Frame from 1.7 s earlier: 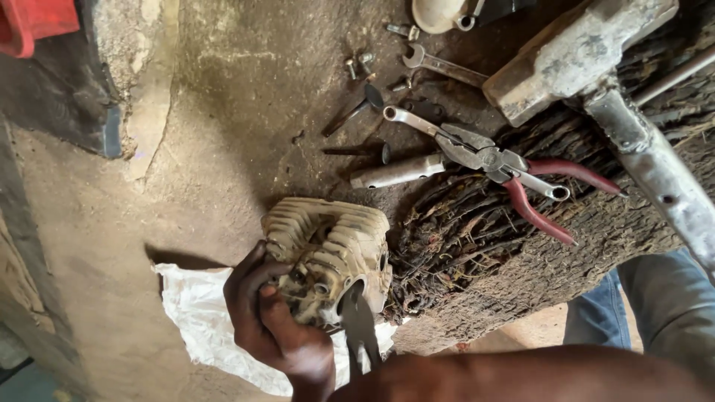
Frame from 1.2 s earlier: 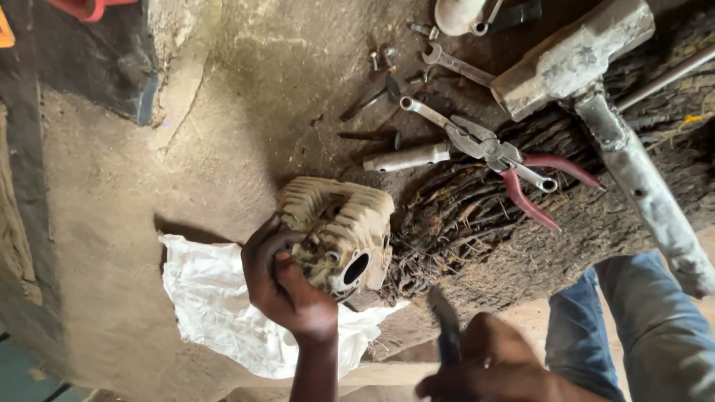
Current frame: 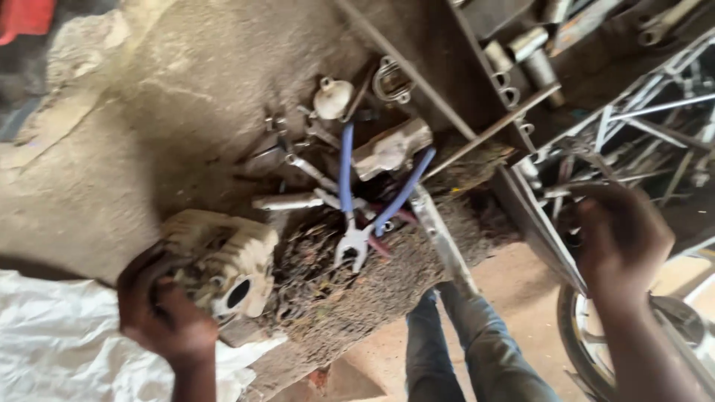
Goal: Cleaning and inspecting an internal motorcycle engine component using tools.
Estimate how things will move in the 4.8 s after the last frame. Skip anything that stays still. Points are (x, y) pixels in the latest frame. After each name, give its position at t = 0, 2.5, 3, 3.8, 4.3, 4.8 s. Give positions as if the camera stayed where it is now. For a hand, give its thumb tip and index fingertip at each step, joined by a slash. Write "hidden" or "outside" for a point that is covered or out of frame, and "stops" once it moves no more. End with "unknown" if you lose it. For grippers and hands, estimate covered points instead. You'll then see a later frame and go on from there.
finned motorcycle cylinder head: (218, 268) (218, 270) (202, 284) (199, 287) (201, 284) (209, 283)
green-handled screwdriver: hidden hidden (319, 354) (291, 336) (277, 349) (307, 349)
left hand: (167, 284)/(182, 261) (163, 279)/(182, 260) (152, 288)/(157, 271) (161, 282)/(169, 268) (165, 277)/(173, 267) (172, 277)/(167, 265)

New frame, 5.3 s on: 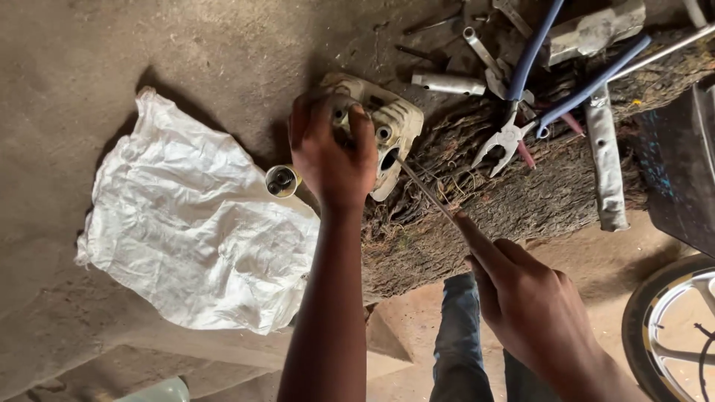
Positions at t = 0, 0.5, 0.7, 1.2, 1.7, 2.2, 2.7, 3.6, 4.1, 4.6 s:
finned motorcycle cylinder head: (375, 127) (375, 128) (374, 127) (371, 126) (375, 121) (397, 123) (397, 124) (391, 120) (383, 126) (384, 124)
green-handled screwdriver: (456, 219) (449, 221) (447, 218) (434, 225) (431, 219) (445, 228) (444, 226) (446, 230) (444, 222) (428, 232)
left hand: (353, 109)/(350, 104) (352, 113)/(350, 109) (352, 112)/(349, 110) (351, 112)/(347, 106) (357, 109)/(352, 103) (370, 106)/(367, 106) (377, 92)/(369, 95) (358, 92)/(349, 83) stops
right hand: (470, 264)/(455, 215) (459, 262)/(449, 217) (458, 260)/(444, 209) (453, 273)/(436, 215) (446, 258)/(438, 217) (451, 264)/(451, 224) (456, 269)/(453, 220) (451, 269)/(444, 224) (473, 272)/(445, 215) (430, 271)/(433, 224)

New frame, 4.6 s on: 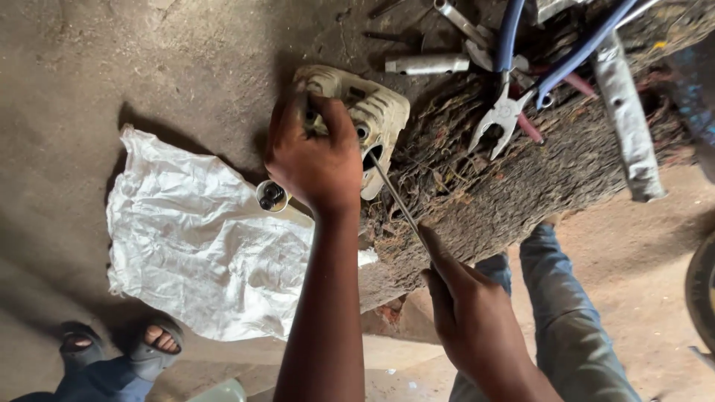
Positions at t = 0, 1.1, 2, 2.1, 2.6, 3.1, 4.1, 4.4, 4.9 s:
finned motorcycle cylinder head: (357, 121) (358, 113) (352, 119) (348, 117) (342, 112) (343, 110) (326, 108) (350, 107) (369, 110)
blue-handled pliers: (523, 80) (523, 80) (523, 80) (523, 80) (551, 194) (419, 236) (383, 222) (403, 200) (412, 190)
green-handled screwdriver: (419, 232) (410, 232) (529, 125) (544, 111) (631, 33) stops
left hand: (316, 93)/(315, 86) (328, 86)/(320, 80) (311, 97)/(316, 91) (306, 97)/(315, 91) (305, 97)/(314, 89) (307, 95)/(314, 90) (311, 99)/(313, 91) (323, 96)/(322, 90) (331, 90)/(333, 85)
right hand: (424, 275)/(423, 224) (412, 265)/(415, 219) (595, 64)/(575, 13) (533, 72)/(480, 57) (546, 249)/(546, 196) (433, 291)/(415, 257) (380, 277)/(406, 216) (418, 289)/(431, 218) (417, 283)/(393, 211)

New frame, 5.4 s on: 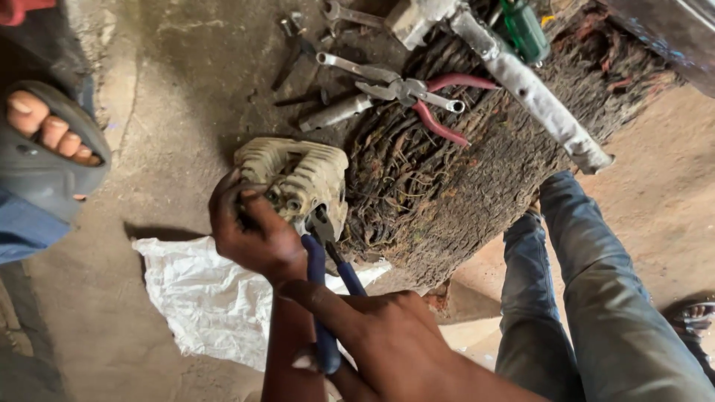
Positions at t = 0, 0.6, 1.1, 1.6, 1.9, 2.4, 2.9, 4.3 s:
finned motorcycle cylinder head: (293, 188) (297, 197) (300, 193) (303, 197) (307, 205) (310, 202) (304, 206) (269, 221)
blue-handled pliers: (330, 262) (340, 271) (339, 271) (341, 275) (359, 296) (369, 296) (394, 303) (262, 339)
left hand: (249, 196)/(250, 178) (243, 203)/(241, 180) (243, 201)/(243, 178) (241, 200)/(245, 180) (246, 206)/(245, 187) (247, 196)/(249, 185) (246, 199)/(243, 185) (221, 207)/(221, 193)
right hand: (328, 364)/(300, 294) (321, 359)/(315, 318) (310, 372)/(309, 371) (319, 387)/(301, 376) outside/(304, 393) outside/(314, 396) (417, 356)/(397, 325) (333, 336)/(271, 368)

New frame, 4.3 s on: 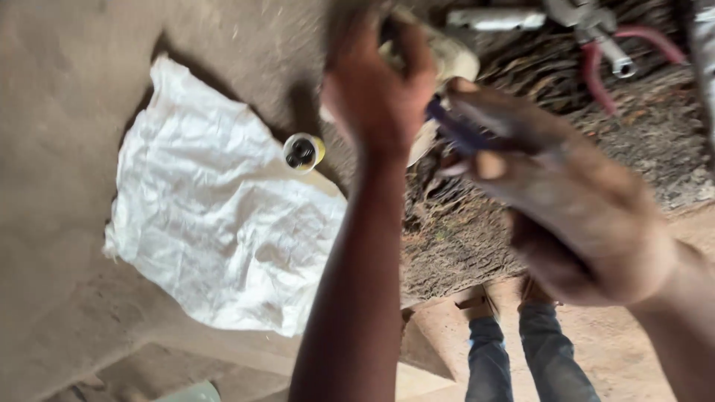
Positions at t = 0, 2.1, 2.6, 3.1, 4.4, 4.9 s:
finned motorcycle cylinder head: (419, 73) (408, 77) (418, 73) (421, 57) (424, 46) (424, 46)
blue-handled pliers: (458, 128) hidden hidden outside outside outside
red-handled pliers: (598, 28) (598, 28) (598, 28) (598, 28) (611, 49) (516, 175)
left hand: (398, 17)/(387, 16) (364, 16)/(376, 29) (372, 6)/(378, 7) outside outside (387, 5)/(388, 11)

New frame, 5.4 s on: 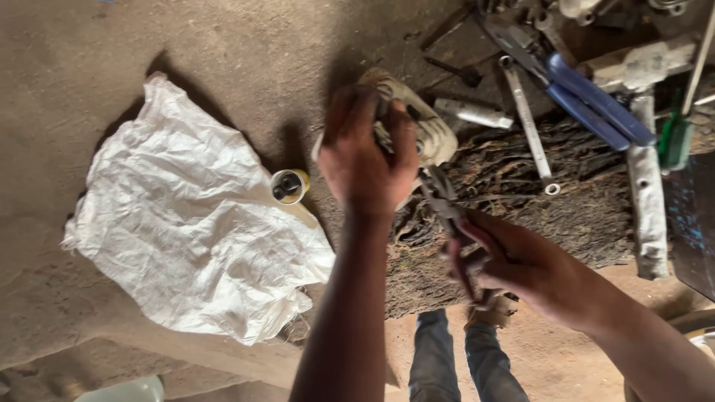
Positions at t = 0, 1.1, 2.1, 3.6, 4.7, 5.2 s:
finned motorcycle cylinder head: (402, 132) (413, 132) (431, 138) (427, 140) (430, 136) (441, 137)
green-handled screwdriver: (684, 112) (684, 112) (491, 274) (498, 268) (452, 299) (488, 317)
red-handled pliers: (452, 221) (524, 134) (542, 135) stops
left hand: (389, 106)/(389, 111) (409, 109)/(399, 110) (417, 101)/(412, 104) (411, 104)/(404, 104) (416, 98)/(410, 96) (421, 90)/(417, 108)
right hand: (476, 266)/(449, 249) (537, 174)/(563, 140) (469, 321)/(480, 275) (489, 328)/(471, 266) (412, 331)/(433, 293) (474, 347)/(481, 327)

